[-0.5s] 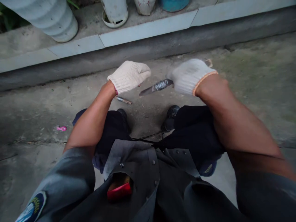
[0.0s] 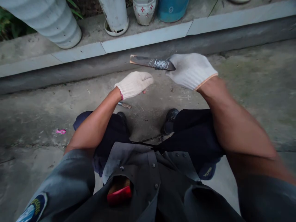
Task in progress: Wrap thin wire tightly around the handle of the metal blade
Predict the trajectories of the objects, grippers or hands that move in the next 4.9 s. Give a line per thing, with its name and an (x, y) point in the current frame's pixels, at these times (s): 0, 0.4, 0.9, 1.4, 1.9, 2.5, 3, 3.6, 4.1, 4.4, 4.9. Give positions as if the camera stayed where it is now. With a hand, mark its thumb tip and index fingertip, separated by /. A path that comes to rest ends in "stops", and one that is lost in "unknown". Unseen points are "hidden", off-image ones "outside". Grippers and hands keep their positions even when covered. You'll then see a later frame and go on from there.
dark pointed blade-like stick wound with wire: (159, 64) (155, 69) (160, 87) (161, 69) (166, 54) (161, 85) (177, 38) (161, 98) (160, 65) (160, 61) (152, 63)
right hand: (168, 72)/(170, 72) (169, 73)/(168, 73) (167, 86)/(170, 87) (165, 84)/(170, 82) (181, 61)/(179, 58) (164, 90)/(168, 87) (176, 53)/(178, 50) (171, 97)/(170, 98) (167, 70)/(172, 70) (168, 63)/(168, 60) (165, 63)/(163, 57)

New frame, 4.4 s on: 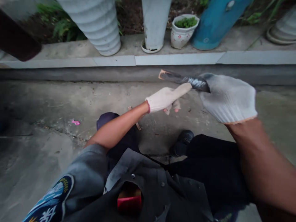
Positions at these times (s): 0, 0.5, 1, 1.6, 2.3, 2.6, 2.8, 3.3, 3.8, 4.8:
dark pointed blade-like stick wound with wire: (193, 83) (185, 82) (179, 78) (178, 81) (186, 92) (172, 107) (184, 77) (188, 97) (193, 68) hidden
right hand: (201, 86)/(201, 83) (198, 85)/(197, 79) (198, 95)/(202, 68) (189, 99)/(194, 100) (210, 91)/(206, 94) (195, 109)/(193, 109) (199, 92)/(201, 92) (209, 95)/(204, 97) (198, 90)/(204, 93) unknown

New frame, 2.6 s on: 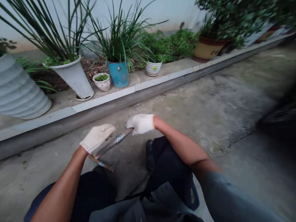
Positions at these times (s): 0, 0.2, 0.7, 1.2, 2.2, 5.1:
dark pointed blade-like stick wound with wire: (118, 139) (113, 116) (127, 125) (114, 110) hidden (125, 128)
left hand: (115, 129)/(114, 135) (118, 127)/(117, 135) (117, 129)/(118, 131) (120, 128)/(122, 133) unknown
right hand: (133, 132)/(133, 132) (127, 121)/(130, 119) (137, 118)/(137, 119) (125, 121)/(131, 120) unknown

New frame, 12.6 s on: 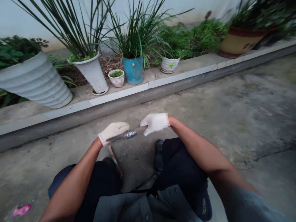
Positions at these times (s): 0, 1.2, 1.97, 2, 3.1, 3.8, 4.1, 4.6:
dark pointed blade-like stick wound with wire: (129, 134) (126, 117) (136, 140) (136, 140) (137, 143) (134, 114) (137, 136) (130, 107)
left hand: (130, 128)/(129, 132) (130, 123)/(130, 130) (129, 131)/(129, 135) (130, 131)/(129, 135) (130, 134)/(128, 139) (135, 130)/(136, 133) (128, 129)/(126, 136) (134, 125)/(135, 130)
right hand: (145, 135)/(147, 132) (138, 125)/(142, 123) (150, 134)/(149, 134) (151, 135)/(149, 135) (151, 138)/(149, 138) (149, 115)/(148, 115) (150, 131)/(148, 131) (142, 116)/(145, 116)

